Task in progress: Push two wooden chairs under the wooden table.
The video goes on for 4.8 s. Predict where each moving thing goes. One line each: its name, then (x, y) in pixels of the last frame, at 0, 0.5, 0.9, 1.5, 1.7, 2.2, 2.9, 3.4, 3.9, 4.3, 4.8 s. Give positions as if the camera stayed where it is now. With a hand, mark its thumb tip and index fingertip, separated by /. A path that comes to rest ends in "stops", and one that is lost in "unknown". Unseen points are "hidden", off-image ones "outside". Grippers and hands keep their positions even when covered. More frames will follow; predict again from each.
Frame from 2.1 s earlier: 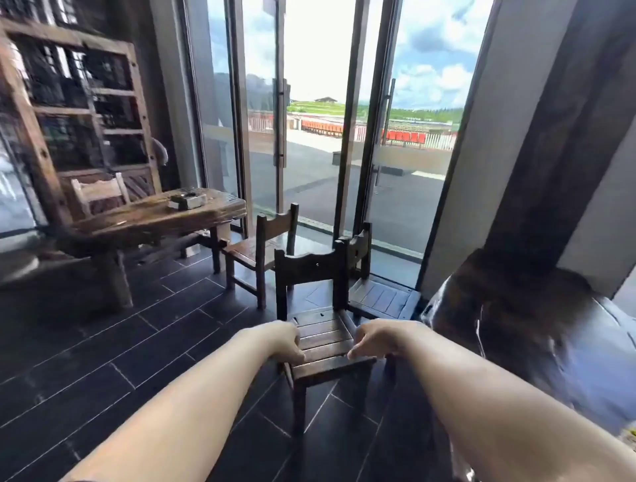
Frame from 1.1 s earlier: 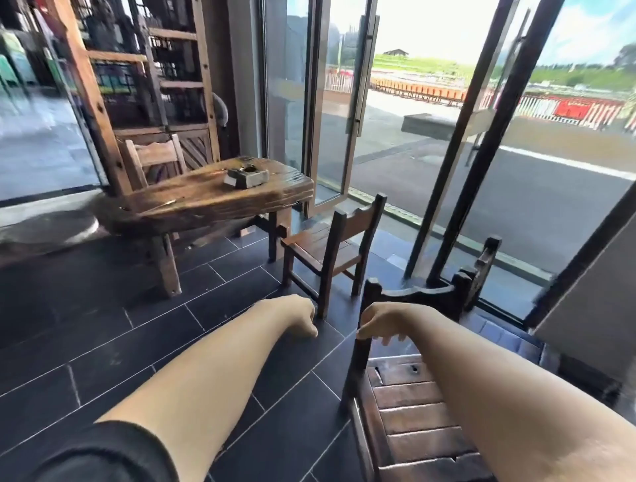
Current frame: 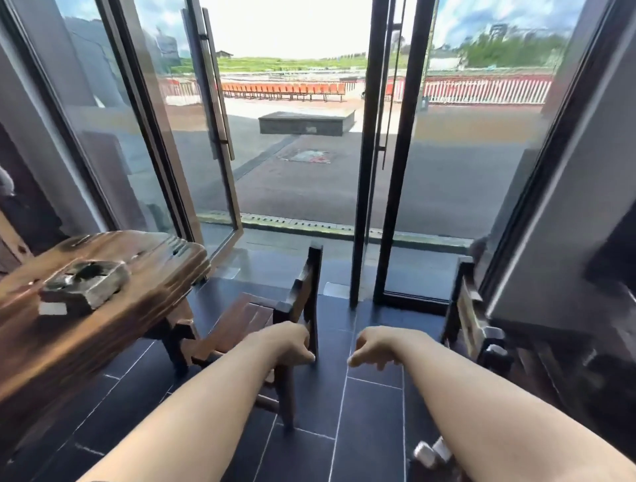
dark wooden chair with slatted seat: (482, 442) (482, 442) (482, 442) (482, 442) (482, 442) outside outside outside outside outside outside
left hand: (310, 356)/(300, 359) (355, 300)/(354, 297) (415, 302)/(421, 305) (496, 354)/(507, 361) (497, 365)/(510, 373) (478, 385)/(491, 392) (474, 401)/(487, 399) (479, 408)/(490, 401) (505, 428)/(504, 414) (523, 441)/(513, 419) (524, 441)/(515, 421)
right hand: (350, 361)/(363, 361) (375, 303)/(397, 313) (434, 325)/(450, 347) (498, 376)/(505, 408) (496, 375)/(506, 407) (478, 389)/(484, 437) (457, 416)/(452, 445) (465, 426)/(462, 457) (502, 452)/outside (527, 467)/outside (533, 467)/outside

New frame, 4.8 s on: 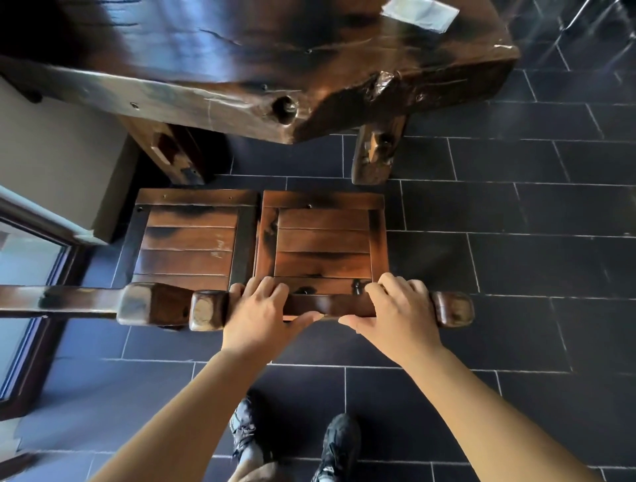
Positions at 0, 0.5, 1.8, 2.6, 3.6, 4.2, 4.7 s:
dark wooden chair with slatted seat: (324, 266) (322, 269) (323, 204) (324, 195) (334, 204) stops
left hand: (314, 309)/(281, 303) (322, 310)/(281, 292) (319, 200)/(289, 193) (319, 179)/(294, 171) (138, 291)/(135, 246) outside outside/(4, 273)
right hand: (345, 311)/(376, 297) (340, 309)/(378, 299) (338, 199)/(369, 192) (337, 180)/(363, 175) (231, 306)/(266, 257) outside/(1, 255) (28, 303)/(75, 284)

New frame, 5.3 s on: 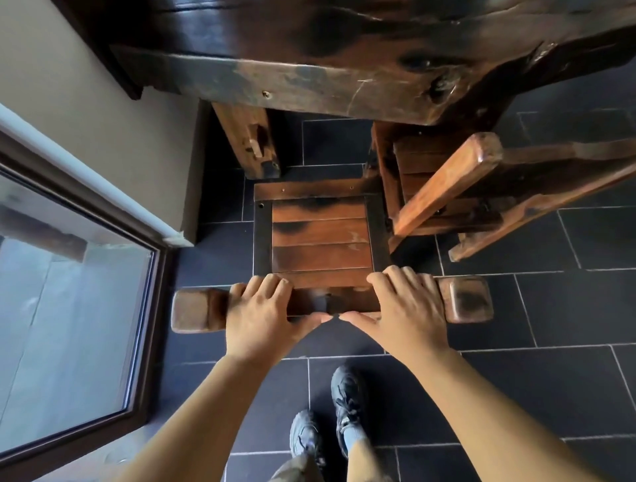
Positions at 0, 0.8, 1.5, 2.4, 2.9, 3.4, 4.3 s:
wooden chair with black-edged seat: (320, 268) (318, 239) (321, 217) (318, 195) (321, 193) (315, 182) (315, 182)
left hand: (322, 311)/(284, 301) (320, 260)/(285, 254) (324, 215)/(290, 213) (321, 181)/(289, 178) (320, 173)/(290, 170) (299, 179)/(292, 151) (468, 229)/(457, 158)
right hand: (343, 308)/(381, 290) (343, 260)/(376, 246) (344, 214)/(377, 200) (341, 178)/(371, 164) (340, 173)/(367, 158) (349, 174)/(361, 138) (618, 252)/(623, 181)

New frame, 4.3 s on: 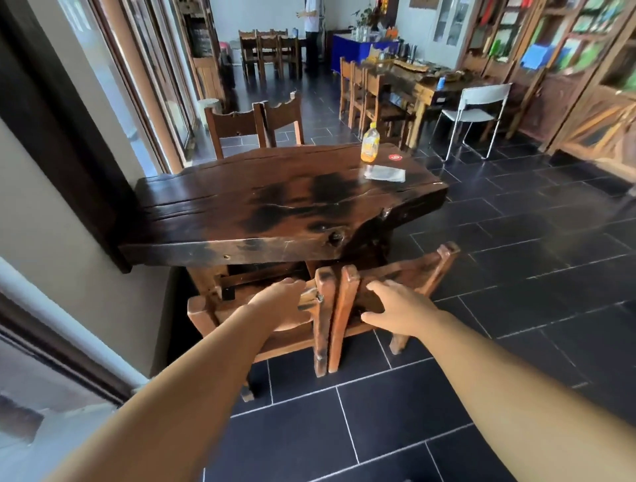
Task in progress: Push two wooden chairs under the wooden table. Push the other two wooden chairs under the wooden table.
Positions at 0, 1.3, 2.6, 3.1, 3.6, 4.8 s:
left hand: (313, 315)/(308, 288) (507, 199)/(497, 190) (479, 133)/(469, 131) (444, 112)/(436, 112) (421, 99)/(412, 99) (350, 82)/(344, 83)
right hand: (363, 312)/(368, 286) (530, 203)/(531, 196) (495, 131)/(492, 131) (455, 109)/(451, 109) (429, 94)/(424, 94) (355, 78)/(350, 78)

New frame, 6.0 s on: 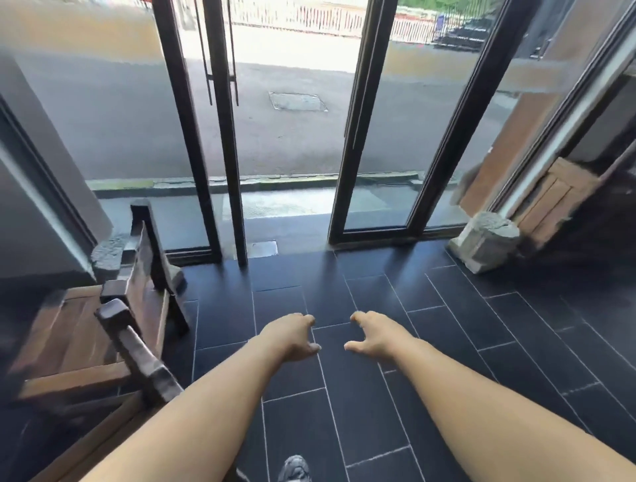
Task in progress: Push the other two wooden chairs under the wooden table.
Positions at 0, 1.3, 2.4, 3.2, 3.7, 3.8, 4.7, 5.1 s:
wooden chair with lighter brown seat: (124, 412) (124, 412) (144, 460) (132, 467) (116, 464) (107, 464) (79, 454) (79, 448)
left hand: (318, 344)/(312, 321) (153, 320)/(127, 339) (173, 365)/(169, 408) (167, 389)/(169, 418) (152, 402)/(146, 436) (147, 405)/(139, 440) (105, 412)/(92, 456) (105, 413)/(82, 464)
right hand: (345, 343)/(353, 319) (164, 302)/(138, 300) (161, 361)/(135, 369) (153, 369)/(130, 362) (146, 377)/(121, 370) (140, 381)/(109, 375) (114, 388)/(93, 373) (117, 389)/(110, 368)

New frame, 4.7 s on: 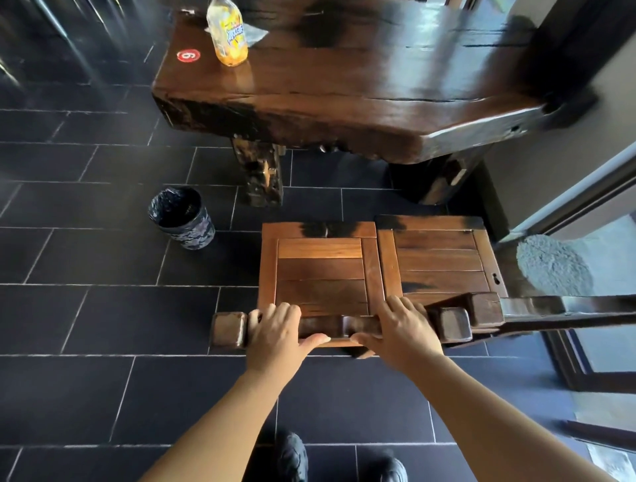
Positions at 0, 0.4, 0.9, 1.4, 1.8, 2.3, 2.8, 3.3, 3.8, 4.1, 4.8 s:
wooden chair with lighter brown seat: (320, 293) (325, 294) (322, 262) (317, 226) (316, 212) (316, 205) (317, 205) (313, 215) stops
left hand: (327, 333)/(294, 325) (326, 333)/(288, 320) (320, 287)/(284, 276) (314, 233)/(284, 224) (313, 214)/(282, 204) (314, 201)/(287, 193) (317, 201)/(290, 192) (333, 239)/(320, 209) (416, 225)/(408, 195) (505, 247)/(485, 218) (576, 309)/(525, 282)
right hand: (352, 335)/(375, 304) (351, 338)/(379, 321) (341, 293)/(367, 274) (334, 238)/(356, 223) (331, 218)/(354, 208) (333, 204)/(352, 193) (333, 203)/(350, 193) (363, 239)/(372, 217) (430, 246)/(435, 219) (524, 268)/(514, 239) (599, 316)/(583, 298)

